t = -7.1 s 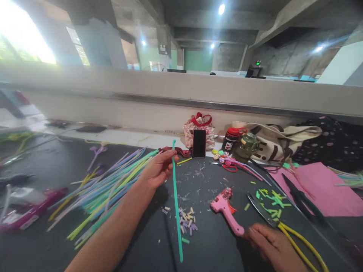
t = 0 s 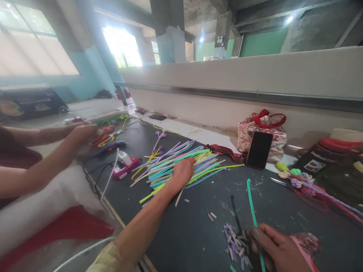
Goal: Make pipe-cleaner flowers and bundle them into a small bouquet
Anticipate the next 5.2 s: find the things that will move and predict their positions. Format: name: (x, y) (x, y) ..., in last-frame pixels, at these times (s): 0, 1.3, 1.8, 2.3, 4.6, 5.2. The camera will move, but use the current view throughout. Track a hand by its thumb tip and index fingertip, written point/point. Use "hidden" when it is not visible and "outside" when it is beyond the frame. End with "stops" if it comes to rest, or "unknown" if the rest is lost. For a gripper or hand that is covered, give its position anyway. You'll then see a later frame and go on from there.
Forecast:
green pipe cleaner with curled tip: (255, 224) (253, 228) (250, 231) (247, 234) (242, 232) (242, 234)
cream pipe cleaner: (189, 179) hidden (194, 173) (214, 190) hidden hidden
left hand: (194, 165)/(195, 163) (200, 174)/(199, 176) (200, 169)/(199, 171) (222, 187)/(221, 192) (206, 173)/(204, 175) (212, 168)/(209, 170)
right hand: (250, 229)/(256, 251) (248, 228)/(251, 246) (244, 234)/(250, 253) (243, 238)/(252, 266) (239, 239)/(249, 263) (241, 238)/(246, 262)

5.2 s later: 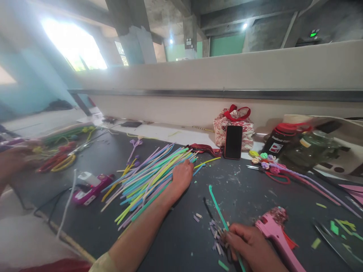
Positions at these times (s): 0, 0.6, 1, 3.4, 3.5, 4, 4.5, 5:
green pipe cleaner with curled tip: (226, 227) (227, 228) (227, 229) (228, 225) (234, 225) (248, 250) (255, 261) (250, 261)
yellow pipe cleaner: (197, 167) (182, 157) (187, 190) (191, 197) (191, 197) hidden hidden hidden
pair of straight green pipe cleaners: hidden hidden hidden (174, 189) (174, 193) (173, 186) (194, 218) (192, 198)
left hand: (193, 168)/(192, 171) (185, 158)/(184, 156) (200, 175)/(200, 182) (180, 169)/(184, 165) (187, 177)/(191, 172) (183, 184)/(181, 184) (211, 217)/(210, 218) (207, 190)/(210, 197)
right hand: (225, 232)/(232, 253) (225, 235)/(229, 252) (225, 234)/(228, 250) (226, 231)/(234, 251) (228, 229)/(235, 248) (236, 219)/(235, 230) (242, 227)/(243, 231) (240, 236)/(236, 232)

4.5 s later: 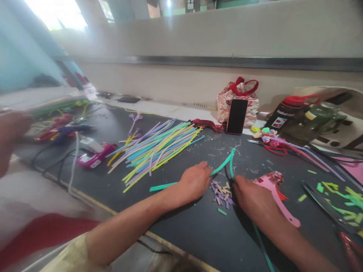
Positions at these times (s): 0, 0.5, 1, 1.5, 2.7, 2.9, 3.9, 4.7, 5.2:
green pipe cleaner with curled tip: (247, 209) (246, 208) (244, 197) stops
pair of straight green pipe cleaners: (196, 179) (195, 159) (215, 172) (221, 173) (218, 181) (217, 180) (209, 178) (212, 185) (213, 185)
left hand: (212, 178)/(210, 179) (210, 152)/(212, 159) (220, 147)/(219, 150) (217, 151)/(213, 156) (217, 156)/(213, 157) (216, 153)/(213, 155) (218, 154)/(215, 156) (226, 168)/(223, 170) (228, 170)/(222, 171)
right hand: (239, 187)/(238, 190) (237, 191)/(233, 190) (226, 166)/(226, 173) (218, 159)/(219, 166) (217, 170)/(219, 172) (218, 168)/(220, 171) (213, 168)/(216, 175) (235, 146)/(228, 148) (237, 147)/(231, 146)

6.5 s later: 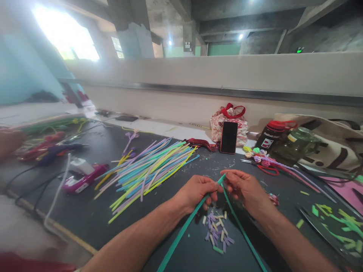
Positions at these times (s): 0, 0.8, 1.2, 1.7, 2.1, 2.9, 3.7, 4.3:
pair of straight green pipe cleaners: (191, 218) (259, 160) (245, 165) (215, 193) (213, 184) (195, 180) (199, 183) (200, 182)
left hand: (221, 187)/(222, 193) (206, 173)/(205, 177) (202, 170)/(204, 157) (222, 179)/(228, 188) (234, 174)/(236, 179) (211, 167)/(211, 169) (215, 170)/(214, 174) (217, 170)/(215, 175)
right hand: (226, 174)/(221, 176) (314, 141)/(312, 147) (292, 146)/(290, 146) (253, 157)/(252, 158) unknown

